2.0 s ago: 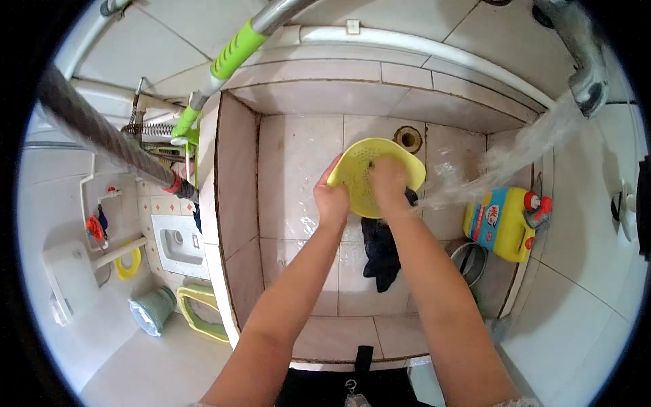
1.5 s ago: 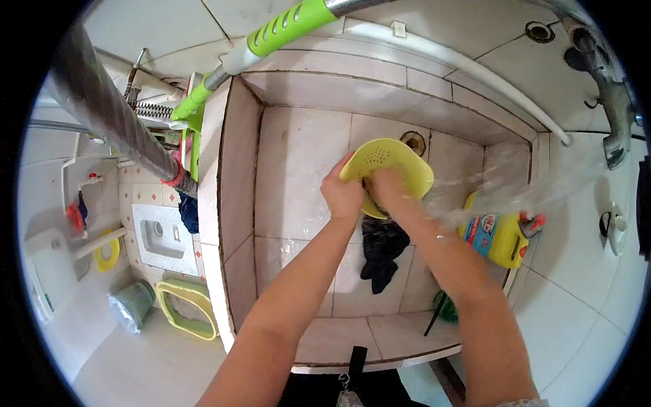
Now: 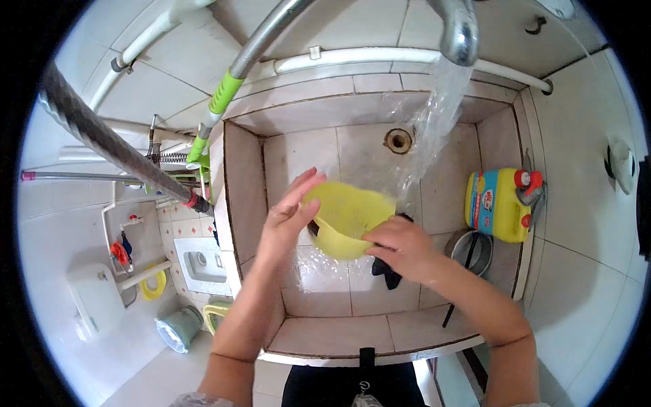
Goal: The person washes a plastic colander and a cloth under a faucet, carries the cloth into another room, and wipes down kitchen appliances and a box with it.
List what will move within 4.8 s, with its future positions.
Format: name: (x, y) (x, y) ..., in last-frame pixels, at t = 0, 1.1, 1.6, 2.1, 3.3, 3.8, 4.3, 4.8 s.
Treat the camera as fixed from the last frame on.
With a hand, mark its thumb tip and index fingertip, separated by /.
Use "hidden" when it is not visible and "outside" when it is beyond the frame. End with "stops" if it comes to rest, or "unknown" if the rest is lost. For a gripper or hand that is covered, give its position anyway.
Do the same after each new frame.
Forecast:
yellow plastic colander: (350, 219) (417, 166) (349, 172) (358, 229) (345, 225) (353, 217) (393, 226) (401, 167)
small dark scrubbing cloth: (404, 219) (463, 222) (371, 181) hidden (380, 200) (386, 198) (416, 196) (399, 232)
left hand: (320, 208)/(322, 183) (414, 143)/(419, 146) (351, 210)/(357, 194) (356, 256)/(360, 230) (306, 220)/(328, 202) (334, 225)/(343, 214) (392, 259)/(392, 244) (395, 217)/(405, 207)
right hand: (372, 249)/(365, 236) (472, 228)/(472, 208) (355, 206)/(350, 182) (338, 180)/(339, 171) (382, 177)/(374, 165) (381, 174)/(380, 169) (396, 175)/(383, 186) (396, 242)/(399, 227)

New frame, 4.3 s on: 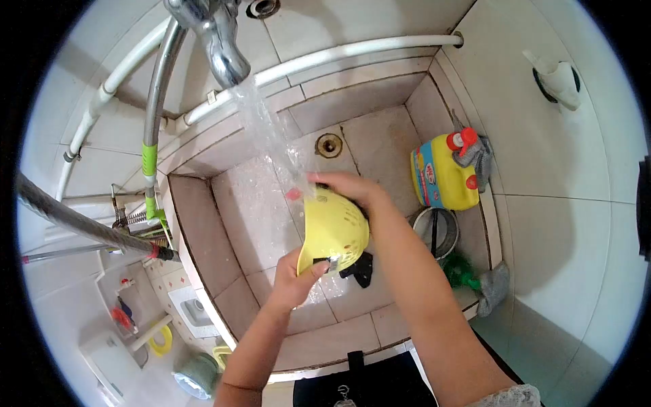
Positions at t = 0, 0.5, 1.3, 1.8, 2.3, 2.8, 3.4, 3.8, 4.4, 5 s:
yellow plastic colander: (334, 229) (331, 171) (270, 307) (293, 303) stops
large dark cloth: (359, 268) (359, 268) (359, 268) (359, 268) (359, 268) (359, 268) (359, 268) (359, 268) (319, 232) (288, 219)
small dark scrubbing cloth: (341, 195) (344, 233) hidden hidden hidden hidden hidden hidden hidden (259, 199)
left hand: (326, 262)/(326, 247) (332, 220)/(339, 208) (308, 316)/(278, 294) (319, 264)/(328, 234) (292, 181)/(310, 181) (359, 197)/(346, 200) (324, 155)/(323, 156) (341, 149)/(340, 147) (307, 216)/(331, 227) (290, 199)/(307, 198)
right hand: (313, 182)/(307, 195) (344, 243)/(344, 227) (299, 201)/(306, 199) (296, 194)/(304, 191) (283, 198)/(280, 196) (294, 285)/(295, 284) (316, 217)/(314, 204) (339, 148)/(297, 156) (322, 228)/(333, 218) (315, 185)/(329, 177)

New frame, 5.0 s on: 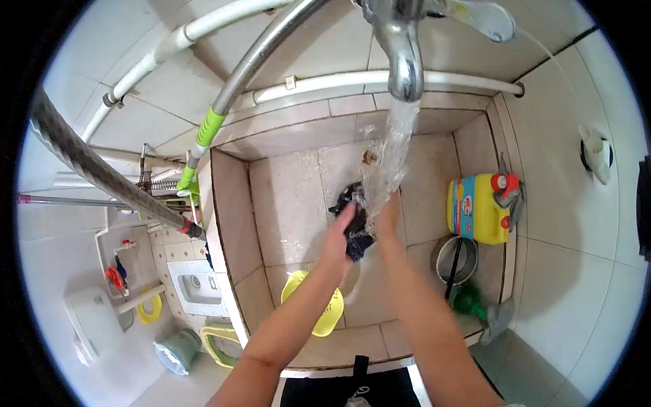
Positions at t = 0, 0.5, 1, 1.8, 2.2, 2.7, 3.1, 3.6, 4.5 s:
large dark cloth: (357, 226) (352, 219) (354, 221) (365, 215) (368, 213) (367, 209) (376, 238) (381, 234) (390, 229)
left hand: (343, 203)/(358, 206) (320, 223)/(326, 224) (344, 202)/(361, 209) (344, 199)/(361, 206) (335, 203)/(350, 201) (346, 210)/(364, 212) (359, 220)/(373, 220) (362, 211)/(376, 207) (367, 223)/(363, 216)
right hand: (366, 194)/(377, 188) (367, 208)/(358, 206) (362, 207)/(370, 209) (356, 217)/(359, 210) (387, 202)/(387, 196) (357, 212)/(367, 206) (378, 194)/(383, 193) (371, 186)/(370, 196) (393, 201)/(385, 197)

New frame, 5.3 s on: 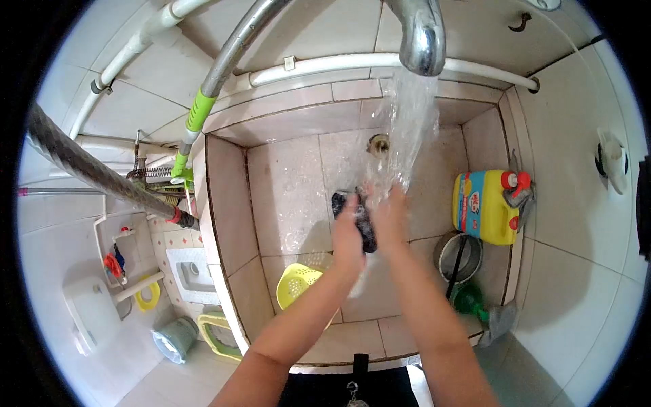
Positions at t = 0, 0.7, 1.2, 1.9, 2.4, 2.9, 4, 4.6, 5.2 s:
large dark cloth: (365, 226) (360, 211) (366, 221) (374, 235) (372, 225) (371, 181) (417, 104) (366, 214) (570, 243)
small dark scrubbing cloth: (341, 203) (341, 203) (341, 203) (341, 203) (341, 203) (341, 203) (341, 203) (353, 203) (365, 202)
left hand: (345, 197)/(367, 203) (351, 198)/(367, 199) (352, 198)/(369, 194) (415, 283)/(432, 262) (366, 238)/(362, 216) (338, 202)/(343, 178) (194, 124)/(182, 104) (350, 202)/(343, 190) (385, 201)/(380, 182)
right hand: (362, 192)/(373, 190) (368, 205)/(382, 211) (375, 177)/(380, 185) (356, 191)/(352, 197) (400, 207)/(386, 202) (405, 197)/(398, 177) unknown

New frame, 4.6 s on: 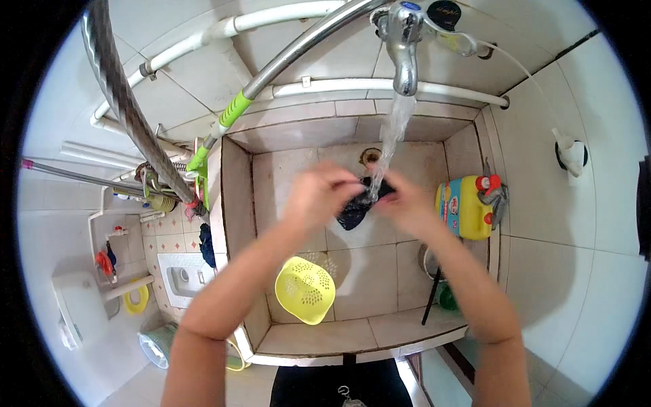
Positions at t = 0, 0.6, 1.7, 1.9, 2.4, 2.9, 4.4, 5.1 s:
large dark cloth: (364, 199) (511, 190) (389, 188) (387, 208) (379, 259) (355, 267) (356, 301) (374, 267)
left hand: (353, 188)/(348, 179) (377, 199)/(372, 184) (407, 175)/(386, 148) (405, 186)/(391, 157) (399, 289)/(391, 266) (350, 231)/(359, 240) (377, 298)/(382, 299) (384, 262)/(383, 262)
right hand: (386, 200)/(379, 166) (582, 216)/(569, 185) (463, 102)/(468, 84) (402, 72)/(440, 96) (389, 222)/(354, 220) (346, 295)/(341, 282) (338, 359)/(334, 350) (342, 295)/(337, 291)

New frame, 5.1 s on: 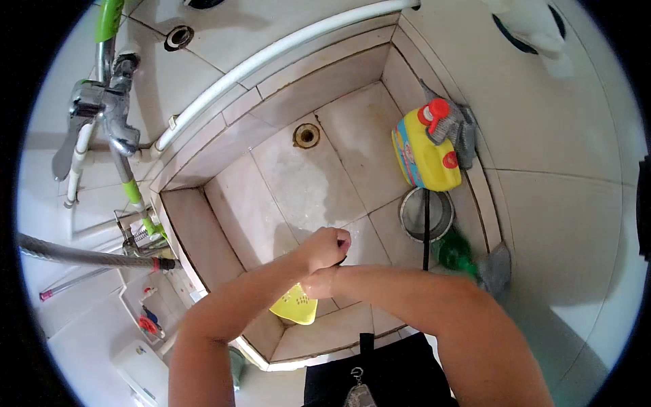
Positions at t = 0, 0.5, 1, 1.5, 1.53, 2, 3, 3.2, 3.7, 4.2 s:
yellow plastic colander: (295, 304) (295, 304) (291, 280) (269, 219) (271, 211) (288, 146) (238, 242) (236, 263) (295, 264) (426, 406)
large dark cloth: (340, 255) (347, 293) (179, 376) (406, 366) outside outside (126, 289) (204, 402) outside outside
chrome faucet lever handle: (67, 153) (67, 153) (51, 183) (80, 84) (80, 84) (80, 84) hidden hidden hidden hidden
left hand: (343, 250)/(343, 250) (351, 276)/(344, 255) (314, 313)/(304, 291) (239, 202)/(253, 190) (241, 188)/(255, 176) (229, 105)/(251, 101) (191, 240)/(205, 233) (183, 260)/(193, 250) (241, 266)/(252, 255) outside
right hand: (320, 292)/(316, 289) (306, 294)/(305, 286) (89, 314)/(64, 250) (151, 247)/(220, 154) (205, 373)/(246, 290) outside/(439, 396) (62, 252)/(73, 196) (114, 370)/(107, 301) outside outside

